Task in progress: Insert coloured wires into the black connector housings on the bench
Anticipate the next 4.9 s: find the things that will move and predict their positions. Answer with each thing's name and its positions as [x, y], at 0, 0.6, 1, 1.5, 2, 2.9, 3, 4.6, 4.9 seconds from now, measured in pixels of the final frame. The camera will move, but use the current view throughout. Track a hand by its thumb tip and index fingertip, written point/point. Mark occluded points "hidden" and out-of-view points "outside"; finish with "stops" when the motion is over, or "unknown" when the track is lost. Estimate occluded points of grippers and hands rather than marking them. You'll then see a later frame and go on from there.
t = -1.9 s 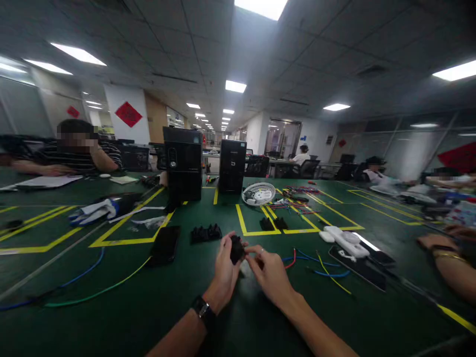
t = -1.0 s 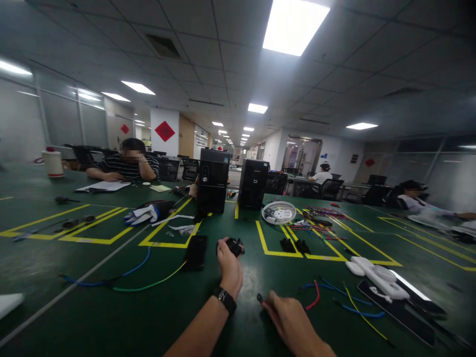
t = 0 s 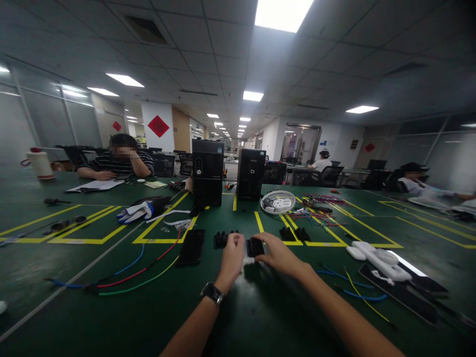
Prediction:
black connector housing: [220, 240] [225, 238] [234, 238] [222, 240] stops
black connector housing: [255, 247] [248, 236] stops
black connector housing: [287, 234] [287, 234] [277, 245] [260, 261] [257, 260] [252, 255] [252, 255] [251, 256] [250, 249]
green and yellow wire: [364, 299] [364, 299] [364, 299] [364, 299] [326, 285] [264, 262] [264, 263] [259, 262] [258, 258]
right hand: [256, 259]/[251, 239] [249, 246]/[246, 228] [279, 235]/[281, 229] [279, 262]/[278, 249] [349, 268]/[349, 269] [265, 260]/[262, 257] [265, 260]/[261, 257] [266, 262]/[256, 256] [271, 260]/[265, 264]

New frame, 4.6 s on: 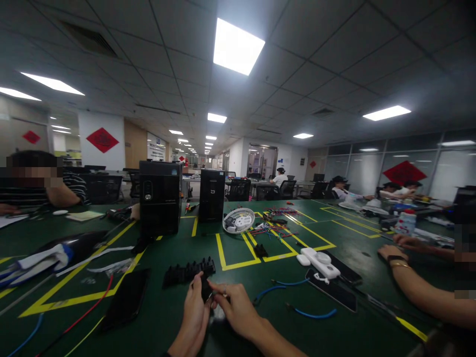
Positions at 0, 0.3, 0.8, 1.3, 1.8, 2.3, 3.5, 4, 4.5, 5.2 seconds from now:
black connector housing: [205, 289] [204, 281] [201, 287] [218, 272] [231, 262] [221, 263] stops
black connector housing: [261, 251] [261, 251] [261, 251] [261, 251] [261, 251] hidden [215, 289] [212, 287] [217, 290] [220, 296]
green and yellow wire: [213, 295] [212, 290] [222, 257] outside stops
blue wire: [314, 316] [314, 316] [314, 316] [314, 316] [314, 316] [314, 316] [265, 302] [230, 294] [230, 293] [228, 304]
left hand: [201, 275]/[205, 272] [195, 272]/[201, 267] [184, 273]/[194, 272] [196, 277]/[201, 274] [197, 275]/[197, 280] [204, 274]/[205, 277] [214, 276]/[223, 272] [208, 275]/[214, 269] [213, 277]/[221, 272] [218, 281]/[221, 278]
right hand: [217, 293]/[207, 289] [223, 289]/[218, 295] [220, 268]/[217, 268] [177, 299]/[182, 274] [230, 270]/[230, 256] [245, 247]/[246, 238] [268, 296]/[266, 293] [233, 296]/[231, 293] [232, 296]/[230, 295] [230, 301]/[229, 308]

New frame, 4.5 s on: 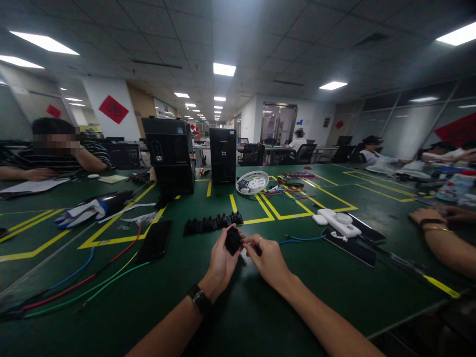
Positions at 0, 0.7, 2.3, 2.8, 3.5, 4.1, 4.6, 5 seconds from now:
black connector housing: [192, 227] [192, 227] [192, 227] [214, 225] [241, 222] [223, 231] [220, 228] [222, 227]
black connector housing: [208, 224] [208, 224] [208, 224] [210, 225] [254, 220] stops
black connector housing: [222, 221] [222, 221] [222, 221] [225, 222] [265, 218] stops
black connector housing: [236, 218] [236, 218] [236, 218] [238, 220] [276, 216] [280, 215] stops
black connector housing: [233, 240] [236, 244] [251, 224] [251, 216] [289, 214] stops
blue wire: [245, 243] [243, 251] [123, 275] stops
blue wire: [289, 241] [289, 241] [289, 241] [289, 241] [289, 241] [259, 237] [228, 228] [229, 227]
right hand: [246, 245]/[244, 245] [245, 249]/[243, 254] [251, 233]/[247, 213] [243, 220]/[242, 215] [290, 209]/[283, 202] [259, 238]/[256, 240] [232, 229]/[227, 222] [233, 228]/[230, 229]

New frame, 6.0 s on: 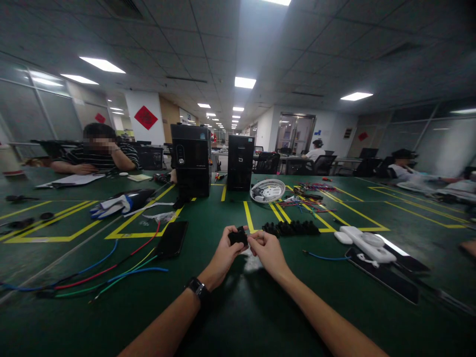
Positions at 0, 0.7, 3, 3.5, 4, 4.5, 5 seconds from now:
black connector housing: [238, 237] [242, 243] hidden hidden [209, 238] stops
black connector housing: [270, 229] [270, 229] hidden hidden [270, 230] [257, 243] [247, 255]
blue wire: [248, 237] [251, 242] hidden hidden [97, 263] stops
blue wire: [327, 258] [327, 258] [327, 258] [327, 258] [327, 258] [327, 258] [350, 261]
left hand: [244, 244]/[237, 232] [247, 251]/[248, 231] unknown
right hand: [249, 238]/[249, 243] [250, 239]/[256, 249] unknown

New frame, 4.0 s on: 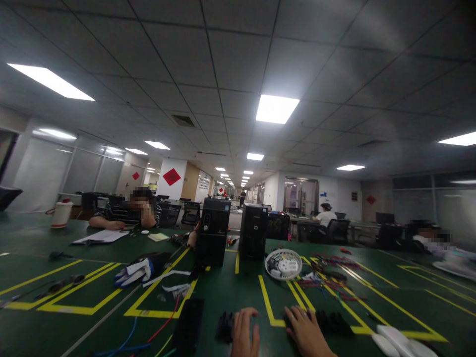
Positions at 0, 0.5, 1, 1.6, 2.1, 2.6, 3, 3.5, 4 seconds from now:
black connector housing: [291, 319] [278, 337] [269, 355] [257, 339] [263, 345] [267, 348] [232, 314] [240, 320] [246, 325]
blue wire: outside outside outside [267, 325] [270, 336] [271, 343] outside [115, 353] [115, 353]
left hand: [254, 323]/[259, 315] [258, 323]/[259, 324] [262, 325]/[271, 330] [257, 320]/[261, 320] [264, 326]/[268, 322] [266, 329]/[274, 336] [231, 310]/[239, 311] [244, 315]/[249, 320] [226, 313]/[228, 308]
right hand: [291, 326]/[282, 310] outside/[272, 319] outside [270, 328]/[264, 324] [269, 333]/[275, 346] [271, 334]/outside [271, 351]/outside [229, 318]/[225, 299] [239, 334]/[239, 312]

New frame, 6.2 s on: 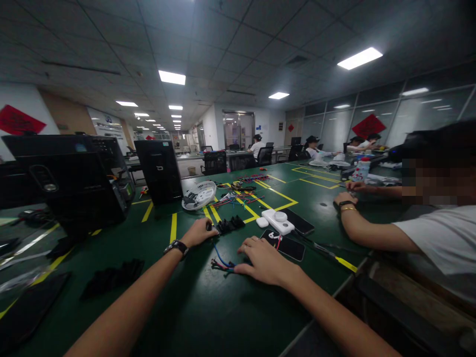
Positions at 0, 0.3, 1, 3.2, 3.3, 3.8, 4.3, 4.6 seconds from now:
black connector housing: [210, 227] [182, 236] [159, 266] [143, 273] [138, 279] [146, 290] [133, 295] [152, 264]
red wire: [279, 243] [101, 356] stops
blue wire: hidden hidden [160, 268] [148, 278] [143, 282] [116, 237] outside outside
left hand: [218, 230]/[214, 227] [190, 236]/[186, 225] [161, 277]/[159, 254] [115, 270]/[121, 262] [115, 271]/[119, 263] [118, 277]/[131, 276] [122, 271]/[142, 264] [100, 266]/[112, 258]
right hand: [235, 269]/[238, 253] [210, 247]/[214, 242] [158, 264]/[162, 276] [132, 280]/[141, 297] [129, 280]/[139, 296] [93, 252]/[109, 258] [58, 341]/[61, 294] [140, 291]/[139, 260]

